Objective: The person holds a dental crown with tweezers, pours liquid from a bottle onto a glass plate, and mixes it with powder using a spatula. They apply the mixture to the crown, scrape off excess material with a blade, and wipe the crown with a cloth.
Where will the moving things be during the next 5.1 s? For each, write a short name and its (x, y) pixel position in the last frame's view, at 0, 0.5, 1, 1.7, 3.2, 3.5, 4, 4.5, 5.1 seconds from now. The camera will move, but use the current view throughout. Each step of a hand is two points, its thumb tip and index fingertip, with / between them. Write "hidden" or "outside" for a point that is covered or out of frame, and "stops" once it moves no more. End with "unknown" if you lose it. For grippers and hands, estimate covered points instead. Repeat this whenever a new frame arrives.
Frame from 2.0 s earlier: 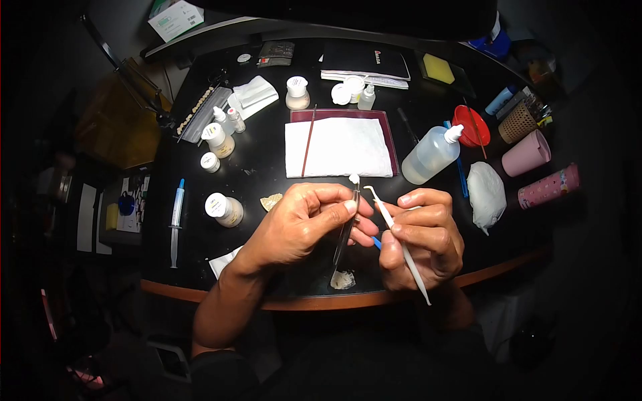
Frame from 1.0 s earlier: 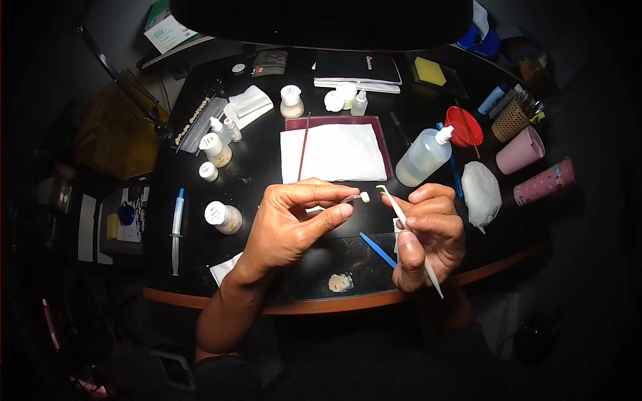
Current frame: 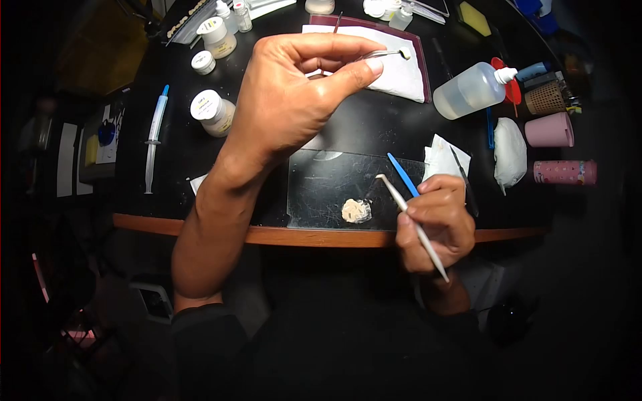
metal tweezers: (346, 62) (352, 69) (357, 72) (365, 74) (403, 105) (408, 108) (409, 119) (409, 127) (407, 129)
small white dental crown: (405, 53) (413, 60) (416, 65) (418, 68) (432, 113) (429, 112) (428, 125) (424, 134) (422, 136)
white double-ended spatula: (414, 226) (383, 243) (384, 244) (382, 248) (494, 184) (484, 181) (484, 186) (493, 183) (485, 186)
left hand: (373, 71)/(380, 51) (379, 81)/(385, 56) (382, 84)/(387, 59) (385, 90)/(388, 64) (402, 118)/(424, 96) (406, 118)/(423, 99) (401, 127)/(423, 107) (397, 131)/(424, 111) (393, 133)/(420, 112)
right hand: (406, 213)/(414, 213) (375, 231)/(377, 232) (373, 233)/(374, 231) (368, 240)/(370, 237) (473, 161)/(494, 156) (462, 158)/(481, 152) (462, 162)/(473, 157) (471, 168)/(473, 156) (463, 171)/(464, 163)

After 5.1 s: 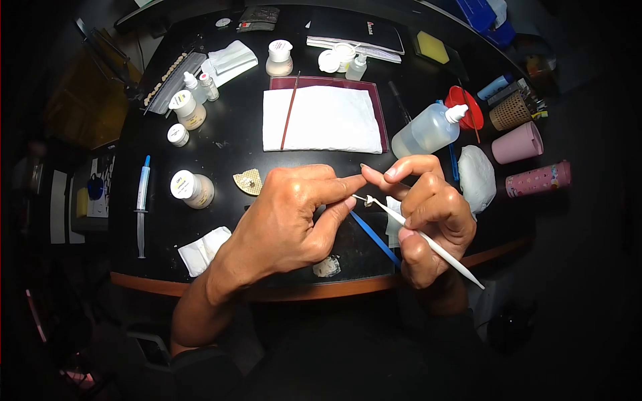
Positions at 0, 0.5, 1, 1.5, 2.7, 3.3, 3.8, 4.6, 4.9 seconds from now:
metal tweezers: (355, 196) (356, 197) (356, 197) (356, 197) (338, 168) (346, 184) (352, 195) stops
small white dental crown: (369, 200) (369, 202) (369, 202) (369, 202) (350, 169) (358, 185) (363, 197) stops
white double-ended spatula: (427, 241) (426, 241) (427, 240) (427, 238) (354, 295) (422, 246) (419, 236) stops
right hand: (405, 230)/(405, 224) (404, 230)/(404, 222) (403, 228)/(404, 223) (403, 226)/(404, 222) (339, 285)/(343, 285) (401, 230)/(412, 223) (402, 228)/(401, 220) (398, 228)/(398, 223) (394, 225)/(399, 222)

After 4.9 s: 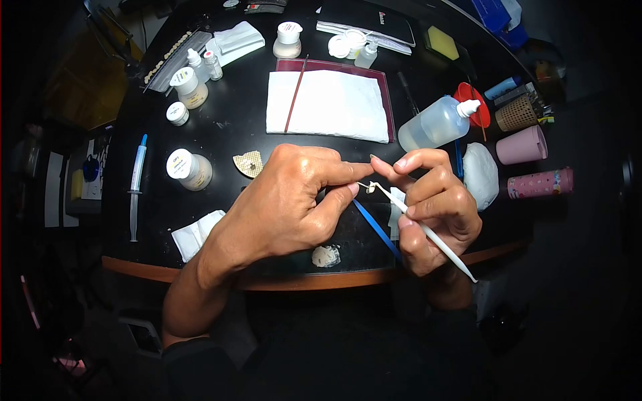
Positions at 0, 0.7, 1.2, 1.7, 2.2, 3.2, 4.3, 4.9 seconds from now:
metal tweezers: (359, 183) (360, 178) (319, 175) (319, 170) (330, 158) (321, 161) (329, 179) (302, 160)
small white dental crown: (371, 187) (372, 180) (341, 99) (342, 94) (355, 102) (350, 100) (368, 125) (351, 103)
white double-ended spatula: (426, 231) (432, 222) (461, 207) (357, 235) (357, 239) (463, 234) (457, 238) (363, 291)
left hand: (343, 192)/(363, 177) (349, 181)/(369, 161) (321, 130)/(340, 131) (318, 123)/(335, 129) (328, 135)/(352, 149) (315, 118)/(350, 131) (320, 139)/(358, 164) (309, 119)/(344, 132)
right hand: (403, 216)/(410, 213) (412, 207)/(419, 200) (404, 202)/(406, 191) (352, 234)/(355, 227) (350, 232)/(347, 221) (454, 219)/(465, 212) (451, 227)/(459, 217) (356, 281)/(347, 274)

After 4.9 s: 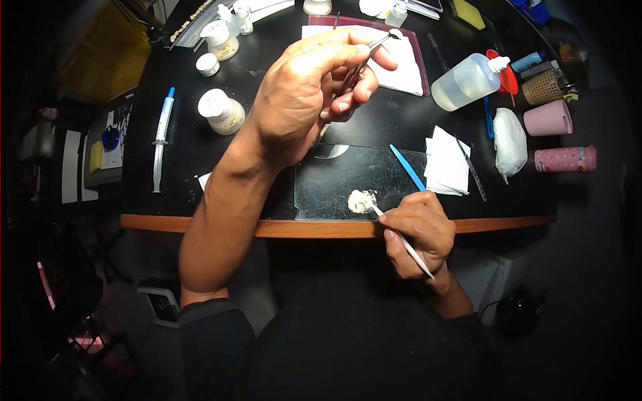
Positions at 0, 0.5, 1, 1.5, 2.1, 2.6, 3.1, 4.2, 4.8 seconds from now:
metal tweezers: (348, 85) (354, 83) (359, 97) (383, 99) (390, 98) (391, 96) (390, 97) (376, 66) (398, 96)
small white dental crown: (396, 34) (404, 40) (415, 62) (425, 84) (431, 83) (431, 82) (430, 83) (398, 54) (423, 99)
white double-ended spatula: (401, 239) (390, 235) (443, 226) (486, 168) (479, 160) (477, 160) (482, 164) (392, 233) (490, 164)
left hand: (357, 44)/(388, 62) (361, 47)/(397, 69) (377, 61)/(406, 83) (393, 81)/(421, 99) (400, 78)/(422, 105) (400, 78)/(429, 97) (400, 79)/(422, 104) (374, 62)/(380, 89) (399, 88)/(424, 103)
right hand: (394, 228)/(386, 218) (381, 226)/(372, 215) (431, 215)/(436, 208) (464, 145)/(487, 134) (460, 135)/(476, 129) (456, 133)/(473, 127) (461, 139)/(483, 133) (377, 218)/(377, 215) (471, 144)/(479, 127)

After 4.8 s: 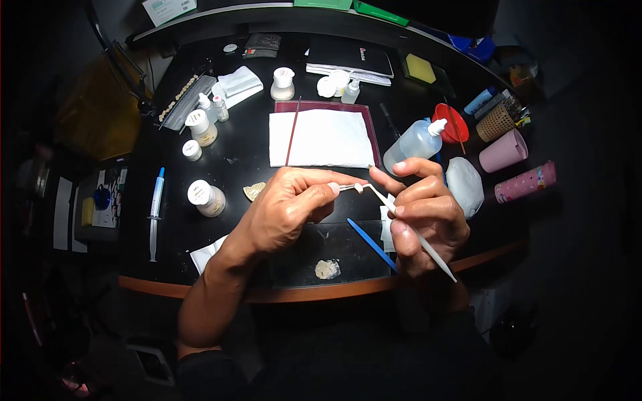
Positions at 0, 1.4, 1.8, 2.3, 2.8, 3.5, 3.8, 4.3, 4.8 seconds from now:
metal tweezers: (339, 188) (341, 191) (340, 191) (340, 190) (318, 196) (313, 191) (322, 165) (323, 165) (319, 173)
small white dental crown: (359, 187) (360, 191) (360, 191) (359, 190) (349, 156) (339, 135) (308, 101) (302, 98) (305, 103)
white double-ended spatula: (412, 232) (403, 238) (402, 238) (405, 238) (480, 227) (451, 242) (474, 256) (411, 193) (418, 183)
thin metal blade: (424, 221) (424, 221) (424, 221) (424, 221) (424, 221) (429, 219) (437, 235) (333, 209) (349, 202)
left hand: (337, 184)/(363, 188) (338, 187)/(359, 194) (341, 187)/(361, 192) (340, 186)/(360, 191) (329, 173)/(349, 179) (320, 173)/(339, 155) (318, 146)/(322, 126) (316, 148)/(316, 132) (316, 153)/(318, 136)
right hand: (397, 218)/(399, 206) (385, 222)/(389, 217) (387, 227)/(388, 217) (388, 228)/(390, 218) (481, 206)/(466, 197) (444, 234)/(449, 233) (449, 242)/(465, 254) (360, 188)/(384, 178) (376, 179)/(397, 176)

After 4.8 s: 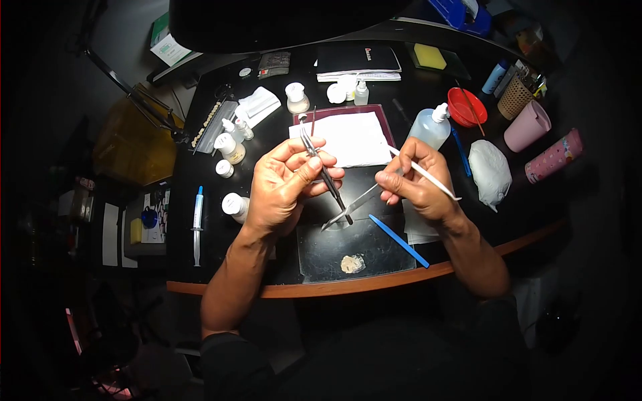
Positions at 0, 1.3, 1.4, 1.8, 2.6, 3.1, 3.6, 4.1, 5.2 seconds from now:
metal tweezers: (325, 175) (331, 178) (333, 178) (308, 155) (308, 176) (316, 177) (317, 170) (305, 169) (320, 162)
small white dental crown: (302, 116) (309, 124) (314, 125) (310, 118) (311, 137) (316, 135) (321, 132) (309, 136) (336, 158)
white double-ended spatula: (422, 171) (418, 179) (400, 189) (425, 186) (418, 186) (398, 192) (395, 196) (396, 200) (384, 213)
thin metal blade: (361, 198) (351, 207) (341, 223) (356, 219) (356, 219) (339, 226) (338, 230) (342, 235) (341, 224)
left hand: (317, 158)/(321, 142) (323, 161)/(327, 147) (327, 163)/(331, 149) (303, 159)/(319, 141) (297, 173)/(322, 162) (303, 168)/(327, 163) (306, 165)/(330, 161) (297, 154)/(314, 171) (315, 169)/(326, 160)
right hand: (380, 174)/(402, 168) (372, 180)/(394, 176) (358, 198)/(381, 192) (382, 192)/(406, 187) (378, 194)/(398, 188) (363, 203)/(383, 197) (359, 208)/(377, 203) (364, 215)/(383, 211) (364, 216)/(379, 213)

